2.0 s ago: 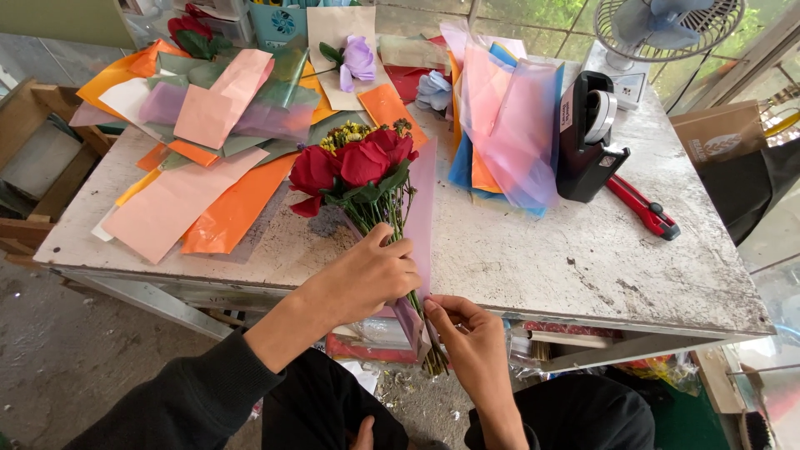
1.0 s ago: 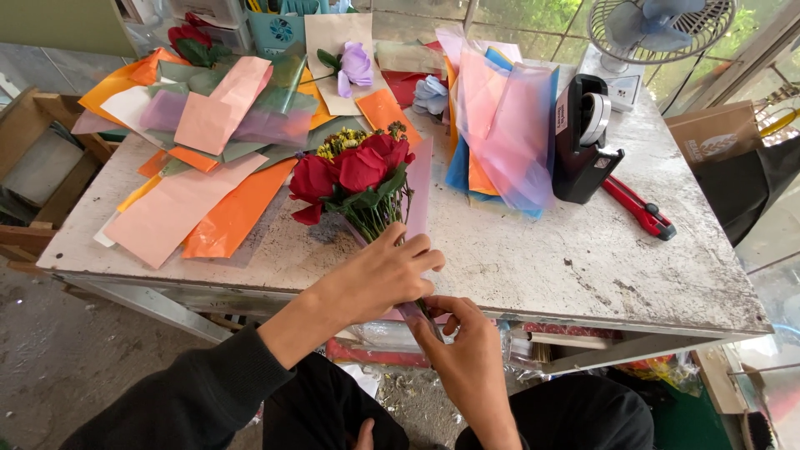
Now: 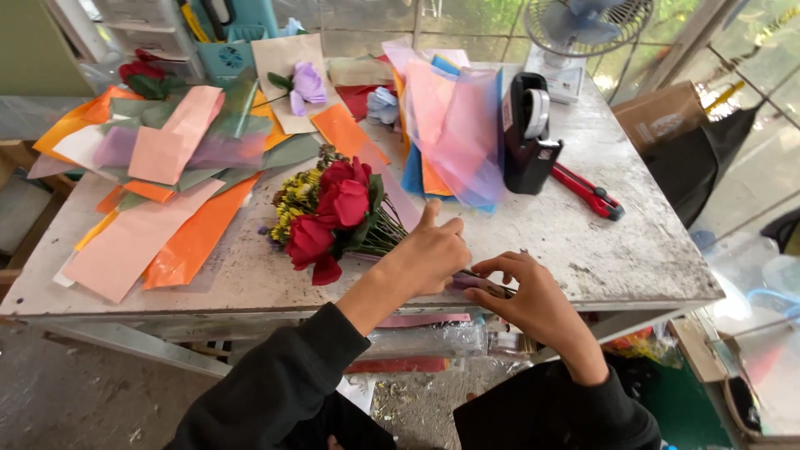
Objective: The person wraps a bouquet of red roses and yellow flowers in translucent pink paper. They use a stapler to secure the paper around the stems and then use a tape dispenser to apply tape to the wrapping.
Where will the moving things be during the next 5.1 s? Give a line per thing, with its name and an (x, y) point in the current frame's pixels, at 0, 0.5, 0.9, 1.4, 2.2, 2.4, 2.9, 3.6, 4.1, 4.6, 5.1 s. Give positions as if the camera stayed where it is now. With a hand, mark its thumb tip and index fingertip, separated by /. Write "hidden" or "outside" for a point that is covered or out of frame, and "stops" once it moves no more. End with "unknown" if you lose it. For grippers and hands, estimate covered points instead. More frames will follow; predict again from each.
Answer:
bouquet of red roses and yellow flowers in pink wrap: (360, 230) (364, 229) (363, 231) (367, 230) (376, 227) (380, 229) (381, 229) (385, 227) (406, 227) (416, 227) (421, 229)
left hand: (448, 276)/(448, 266) (449, 283)/(453, 264) (451, 282)/(452, 267) (450, 282)/(452, 268) (464, 257)/(469, 254) (469, 250)/(476, 251) (470, 257)/(478, 248) (477, 257)/(480, 243) (496, 242)/(507, 242) (502, 236)/(515, 241) (512, 229)/(524, 231)
right hand: (475, 294)/(474, 271) (545, 221)/(538, 232) (550, 222)/(542, 238) (548, 224)/(541, 242) (517, 255)/(521, 236) (492, 269)/(492, 247) (491, 266)/(492, 253) (548, 194)/(547, 186) (555, 129)/(563, 137) (542, 130)/(560, 136) (565, 141)/(571, 151)

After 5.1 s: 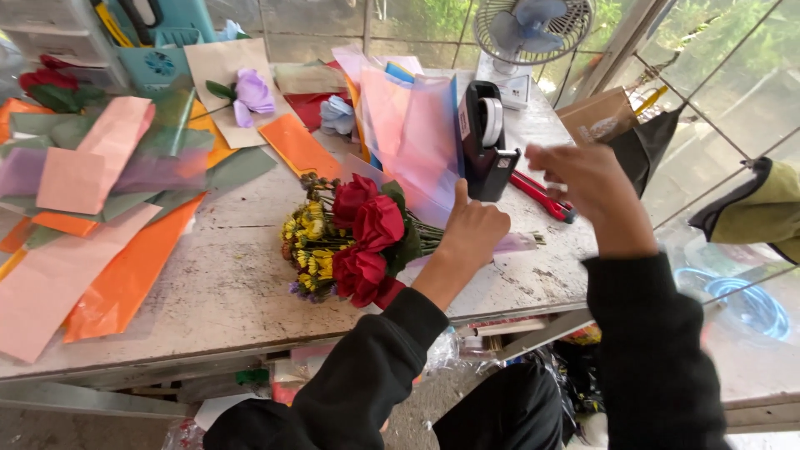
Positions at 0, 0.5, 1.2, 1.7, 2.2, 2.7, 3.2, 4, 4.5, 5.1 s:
strip of clear tape: hidden (525, 208) (516, 229) (513, 216) (508, 215) (507, 204) (507, 201) (511, 194) hidden hidden
left hand: (479, 237)/(491, 239) (487, 237)/(491, 224) (496, 240)/(492, 226) (497, 242)/(491, 231) (496, 241)/(492, 236) (501, 238)/(496, 234) (499, 242)/(497, 235) (502, 242)/(499, 235) stops
right hand: (527, 151)/(533, 160) (539, 269)/(529, 281) (521, 283)/(516, 287) (515, 272)/(508, 286) (507, 268)/(505, 281) (502, 253)/(497, 262) (503, 254)/(497, 254) (512, 225)/(506, 242) (515, 181)/(534, 164) (518, 160)/(516, 156)

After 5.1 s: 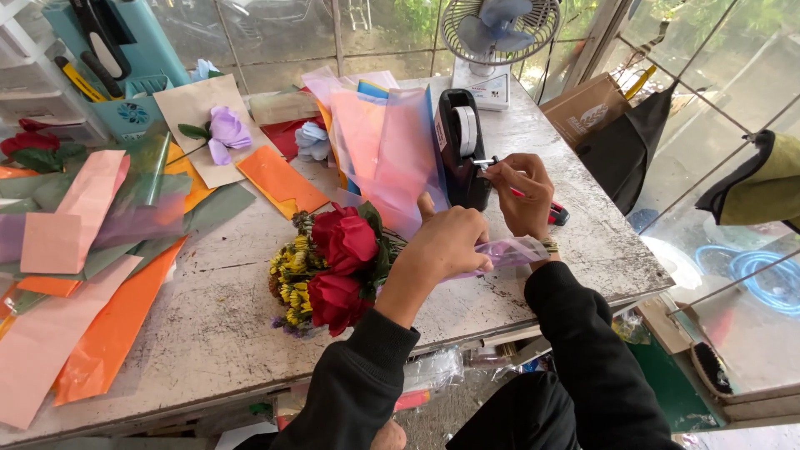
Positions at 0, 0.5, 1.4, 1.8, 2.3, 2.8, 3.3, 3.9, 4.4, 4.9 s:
bouquet of red roses and yellow flowers in pink wrap: (369, 265) (369, 266) (363, 276) (356, 270) (360, 273) (369, 282) (377, 289) (383, 290) (384, 292) (385, 299)
left hand: (485, 260)/(478, 258) (486, 262)/(480, 260) (491, 274)/(488, 265) (487, 268)/(487, 249) (496, 285)/(479, 271) (493, 292)/(491, 283) (505, 297)/(503, 287) (505, 304)/(505, 290) (507, 307)/(506, 291) (506, 333)/(509, 316)
right hand: (491, 169)/(487, 166) (488, 173)/(487, 165) (486, 215)/(480, 213) (501, 277)/(499, 277) (516, 348)/(517, 326) (528, 304)/(547, 267) (531, 269)/(561, 243) (539, 262)/(538, 273) (525, 278)/(521, 285) (528, 304)/(523, 307)

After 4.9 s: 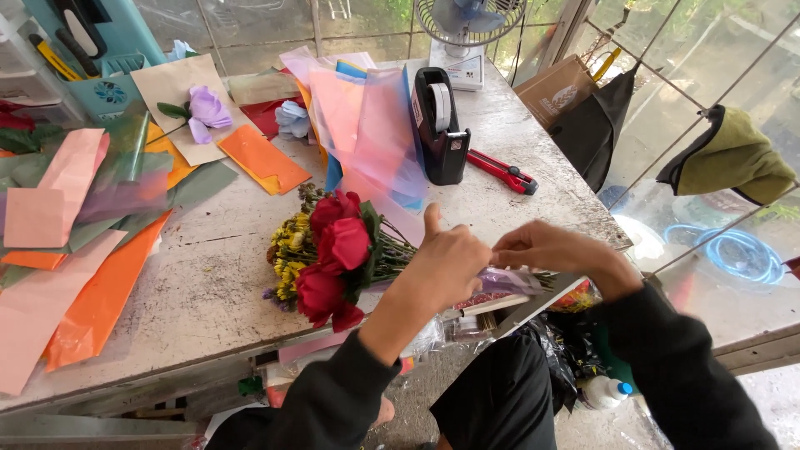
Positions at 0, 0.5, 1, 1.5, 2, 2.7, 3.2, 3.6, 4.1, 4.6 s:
bouquet of red roses and yellow flowers in pink wrap: (365, 260) (360, 282) (356, 290) (354, 293) (344, 295) (343, 295) (352, 292) stops
left hand: (476, 284)/(478, 269) (431, 381)/(444, 356) (449, 393)/(431, 371) (449, 405)/(420, 360) (441, 419)/(410, 365) (438, 405)/(419, 365) (426, 391)/(430, 370) (431, 394)/(427, 372) (435, 369)/(412, 371) (423, 381)/(422, 402)
right hand: (496, 260)/(492, 265) (465, 375)/(459, 357) (455, 394)/(431, 387) (438, 384)/(429, 385) (430, 380)/(422, 376) (441, 382)/(418, 387) (457, 392)/(446, 402) (452, 427)/(441, 423) (478, 345)/(462, 334) (383, 228)/(394, 241)

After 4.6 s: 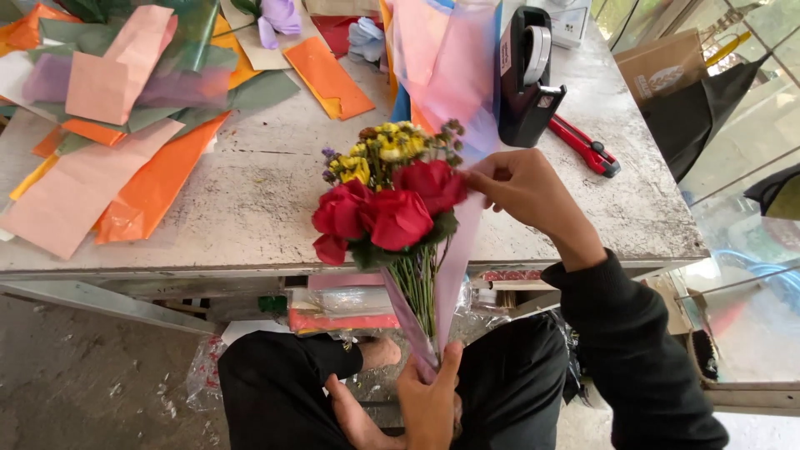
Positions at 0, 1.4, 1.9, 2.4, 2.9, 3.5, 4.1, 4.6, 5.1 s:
bouquet of red roses and yellow flowers in pink wrap: (406, 238) (415, 237) (407, 230) (414, 222) (407, 212) (410, 205) stops
translucent pink wrapping sheet: (446, 75) (446, 75) (446, 75) (446, 75) (446, 75) (446, 75) (446, 75) (447, 50) outside
left hand: (456, 341)/(451, 361) (433, 351)/(427, 363) (423, 342)/(410, 369) (436, 338)/(429, 358) (449, 331)/(445, 338) (451, 321)/(442, 335) (363, 60)/(350, 95) (408, 70)/(405, 65) outside
right hand: (460, 174)/(465, 191) (485, 197)/(510, 200) (484, 189)/(520, 203) (502, 128)/(514, 133) (454, 238)/(464, 220) (510, 193)/(522, 178) (543, 188)/(543, 181) stops

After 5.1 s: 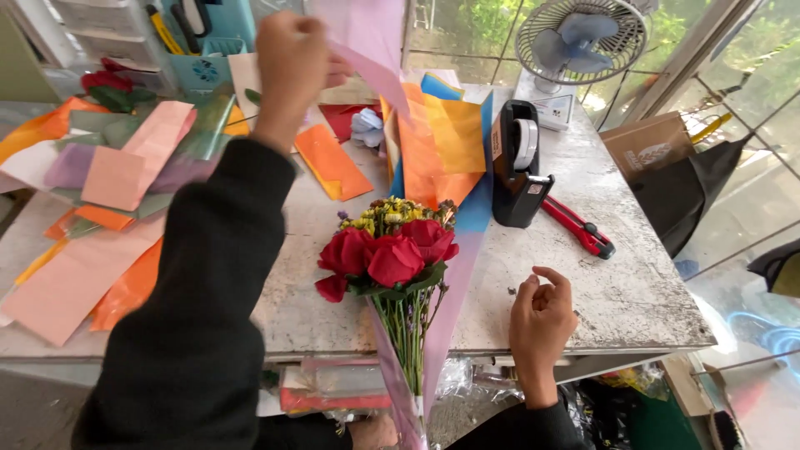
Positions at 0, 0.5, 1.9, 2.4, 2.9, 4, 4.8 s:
bouquet of red roses and yellow flowers in pink wrap: (402, 290) (402, 290) (402, 290) (405, 288) (411, 281) (356, 280) (355, 287)
translucent pink wrapping sheet: (362, 37) (166, 218) (254, 163) (184, 337) (226, 379) (300, 376) (317, 367)
left hand: (311, 34)/(325, 42) (225, 290)/(232, 292) (189, 124)/(229, 122) (140, 310)/(110, 282) (204, 358)/(209, 338) (297, 350)/(264, 325) (357, 401)/(363, 377)
right hand: (533, 278)/(532, 274) (540, 288)/(535, 276) (525, 293)/(522, 285) (406, 421)/(413, 395) (402, 407)/(416, 427) (362, 394)/(377, 420) (367, 397)/(375, 387)

